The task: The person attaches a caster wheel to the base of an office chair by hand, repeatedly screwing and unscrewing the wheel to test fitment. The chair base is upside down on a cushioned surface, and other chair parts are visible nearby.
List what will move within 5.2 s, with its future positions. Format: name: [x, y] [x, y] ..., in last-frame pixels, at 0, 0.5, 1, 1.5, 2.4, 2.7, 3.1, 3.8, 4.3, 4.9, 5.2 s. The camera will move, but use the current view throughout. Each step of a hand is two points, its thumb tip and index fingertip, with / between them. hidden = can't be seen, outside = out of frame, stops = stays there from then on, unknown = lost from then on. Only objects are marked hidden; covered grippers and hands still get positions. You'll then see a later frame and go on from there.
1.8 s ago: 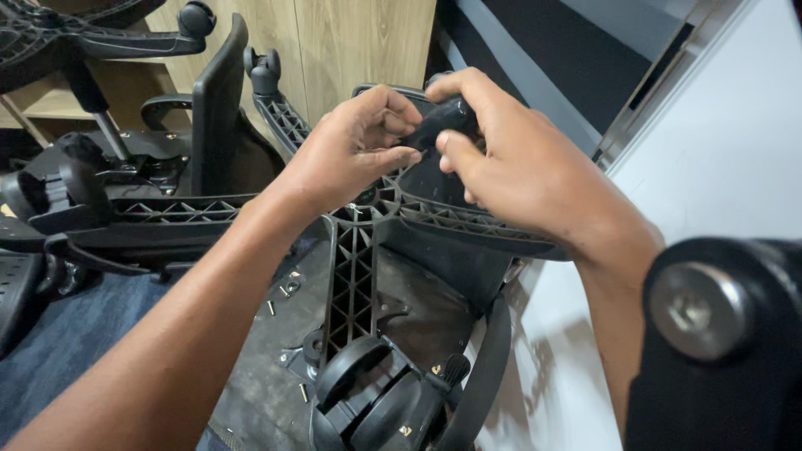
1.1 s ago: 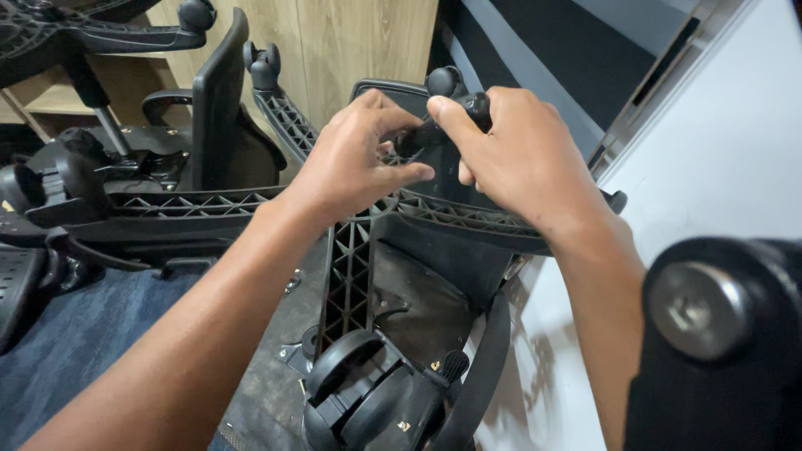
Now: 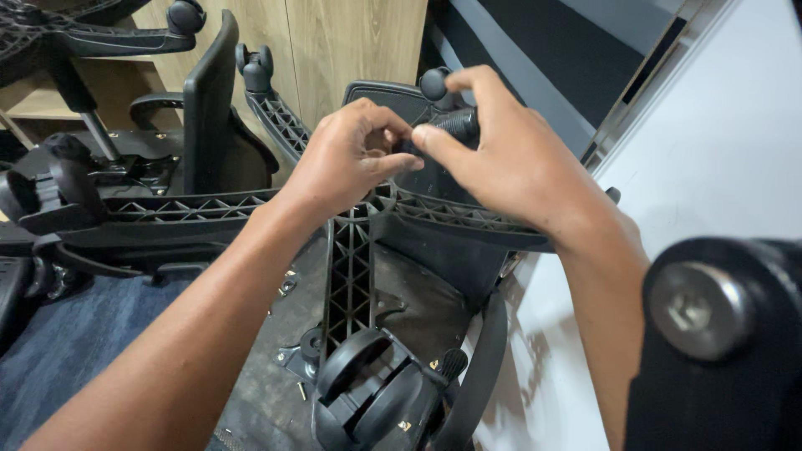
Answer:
black-handled screwdriver: [430, 133] [422, 138] [417, 131] [419, 141] [406, 117] [390, 102] [389, 97] [381, 86] [388, 95] [390, 99] [378, 86]
left hand: [418, 168]/[405, 141] [418, 167]/[414, 139] [421, 159]/[399, 133] [415, 168]/[409, 152] [400, 147]/[384, 126] [389, 123]/[377, 112] [392, 118]/[380, 107] [383, 105]/[374, 96] [378, 134]/[360, 104] [388, 133]/[364, 105] [378, 126]/[366, 108]
right hand: [420, 132]/[452, 83] [433, 135]/[429, 114] [437, 129]/[436, 99] [423, 148]/[430, 97] [450, 81]/[450, 44] [487, 66]/[463, 31] [470, 42]/[468, 42] [503, 39]/[436, 27] [402, 55]/[414, 52] [385, 58]/[392, 33] [388, 53]/[396, 17]

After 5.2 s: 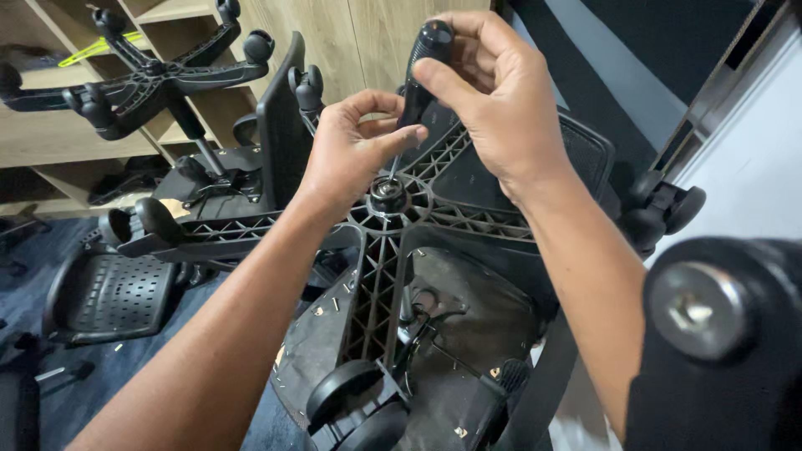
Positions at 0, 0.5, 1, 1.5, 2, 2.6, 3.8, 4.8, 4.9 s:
black-handled screwdriver: [415, 99] [425, 106] [421, 112] [426, 110] [423, 113] [403, 127] [386, 126] [393, 125] [400, 121]
left hand: [420, 136]/[410, 119] [424, 146]/[412, 122] [431, 149]/[403, 117] [427, 152]/[411, 117] [415, 149]/[405, 128] [416, 167]/[397, 130] [387, 165]/[379, 136] [407, 160]/[391, 127] [410, 155]/[395, 128]
right hand: [417, 68]/[425, 30] [417, 64]/[423, 39] [417, 72]/[428, 44] [426, 64]/[430, 34] [428, 85]/[419, 50] [385, 120]/[394, 91] [358, 148]/[363, 103] [379, 116]/[401, 77] [375, 116]/[404, 74]

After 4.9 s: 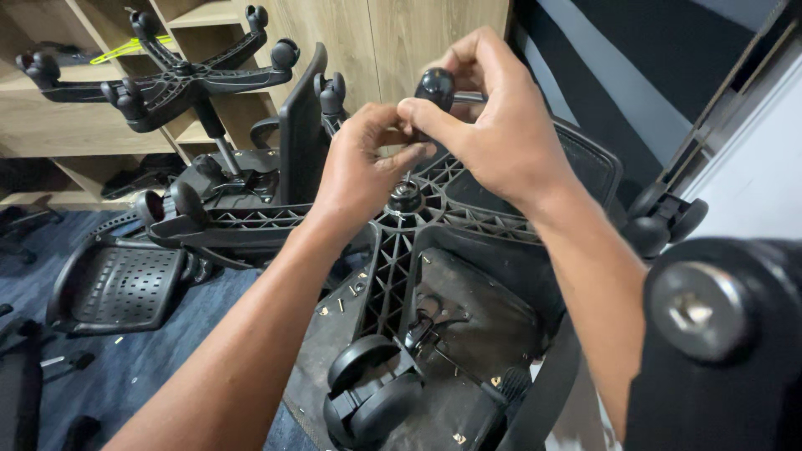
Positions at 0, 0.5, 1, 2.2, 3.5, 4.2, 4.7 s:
black-handled screwdriver: [425, 115] [437, 114] [450, 112] [454, 113] [426, 148] [416, 137] [398, 124]
left hand: [430, 150]/[418, 124] [434, 149]/[419, 130] [442, 150]/[434, 126] [442, 148]/[431, 121] [428, 175]/[414, 145] [432, 164]/[419, 129] [403, 153]/[386, 119]
right hand: [405, 106]/[433, 69] [422, 107]/[431, 85] [436, 96]/[456, 83] [452, 90]/[448, 45] [431, 131]/[428, 112] [407, 119]/[427, 89] [413, 66]/[413, 69]

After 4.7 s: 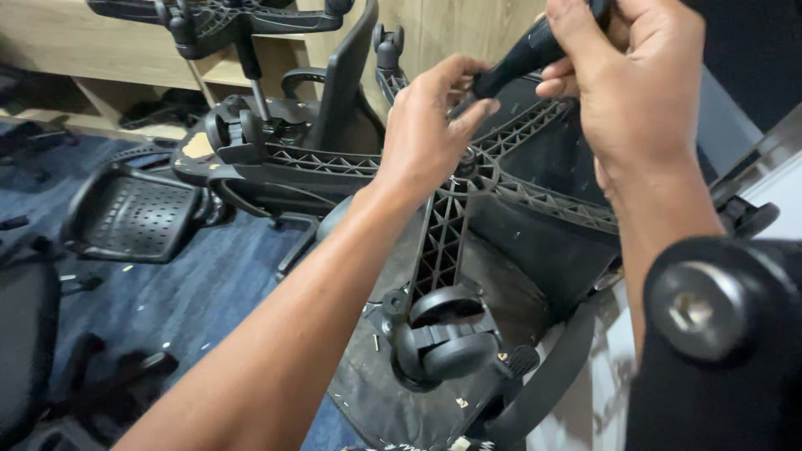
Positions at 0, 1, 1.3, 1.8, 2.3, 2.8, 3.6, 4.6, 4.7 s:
black-handled screwdriver: [508, 69] [445, 113] [439, 114] [443, 111] [440, 117] [445, 116] [448, 108] [455, 119] [453, 108]
left hand: [496, 104]/[485, 64] [429, 142]/[435, 105] [438, 139]/[426, 108] [447, 144]/[430, 99] [438, 148]/[425, 113] [440, 151]/[429, 115] [439, 143]/[420, 120] [446, 144]/[429, 118] [438, 143]/[426, 127]
right hand: outside/[553, 4] [489, 73]/[481, 68] [460, 73]/[482, 95] [460, 69]/[484, 97] [456, 78]/[479, 108] [465, 76]/[482, 119] [448, 93]/[467, 68] [461, 106]/[477, 120] [450, 108]/[453, 72]

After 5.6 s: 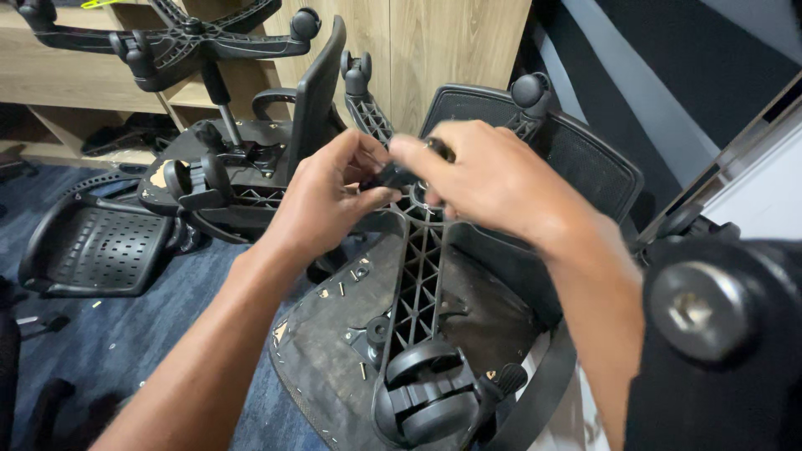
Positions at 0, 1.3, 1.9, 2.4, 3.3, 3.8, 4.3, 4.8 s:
black-handled screwdriver: [401, 170] [391, 176] [395, 182] [388, 184] [391, 180] [395, 189] stops
left hand: [400, 195]/[383, 161] [391, 201]/[379, 170] [397, 211]/[382, 171] [390, 205]/[377, 169] [386, 201]/[377, 169] [383, 211]/[387, 176] [392, 216]/[386, 182] [391, 211]/[383, 177]
right hand: [402, 150]/[432, 184] [412, 159]/[431, 177] [409, 151]/[446, 192] [390, 165]/[441, 204] [403, 187]/[414, 156] [402, 184]/[425, 183] [416, 200]/[419, 191] [417, 181]/[449, 208]

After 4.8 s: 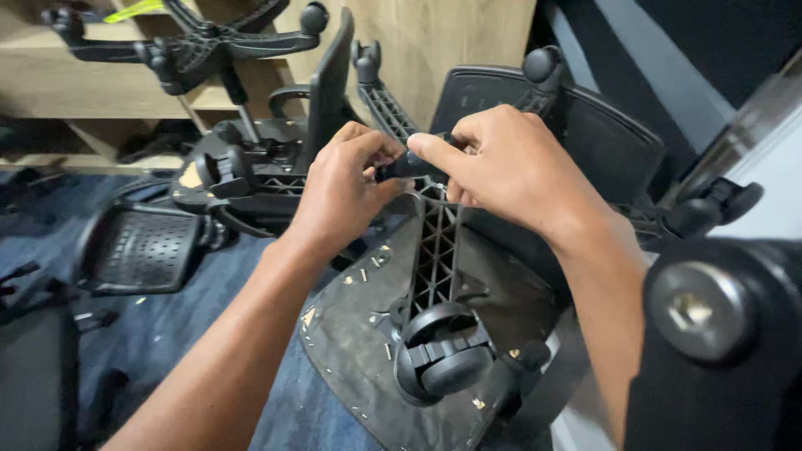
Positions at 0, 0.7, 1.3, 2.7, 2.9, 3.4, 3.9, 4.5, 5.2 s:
black-handled screwdriver: [403, 165] [386, 168] [382, 167] [398, 182] [396, 185] [402, 175] [401, 181] stops
left hand: [402, 187]/[393, 153] [378, 193]/[371, 158] [388, 188]/[379, 157] [395, 201]/[380, 173] [397, 208]/[387, 177] [401, 195]/[390, 172] [396, 202]/[386, 175] [393, 205]/[389, 181] [393, 204]/[393, 181]
right hand: [426, 153]/[459, 180] [390, 162]/[430, 171] [396, 172]/[417, 135] [432, 199]/[431, 168] [411, 177]/[442, 204] [420, 179]/[433, 176] [399, 199]/[428, 165] [399, 197]/[420, 192] [410, 194]/[434, 192]

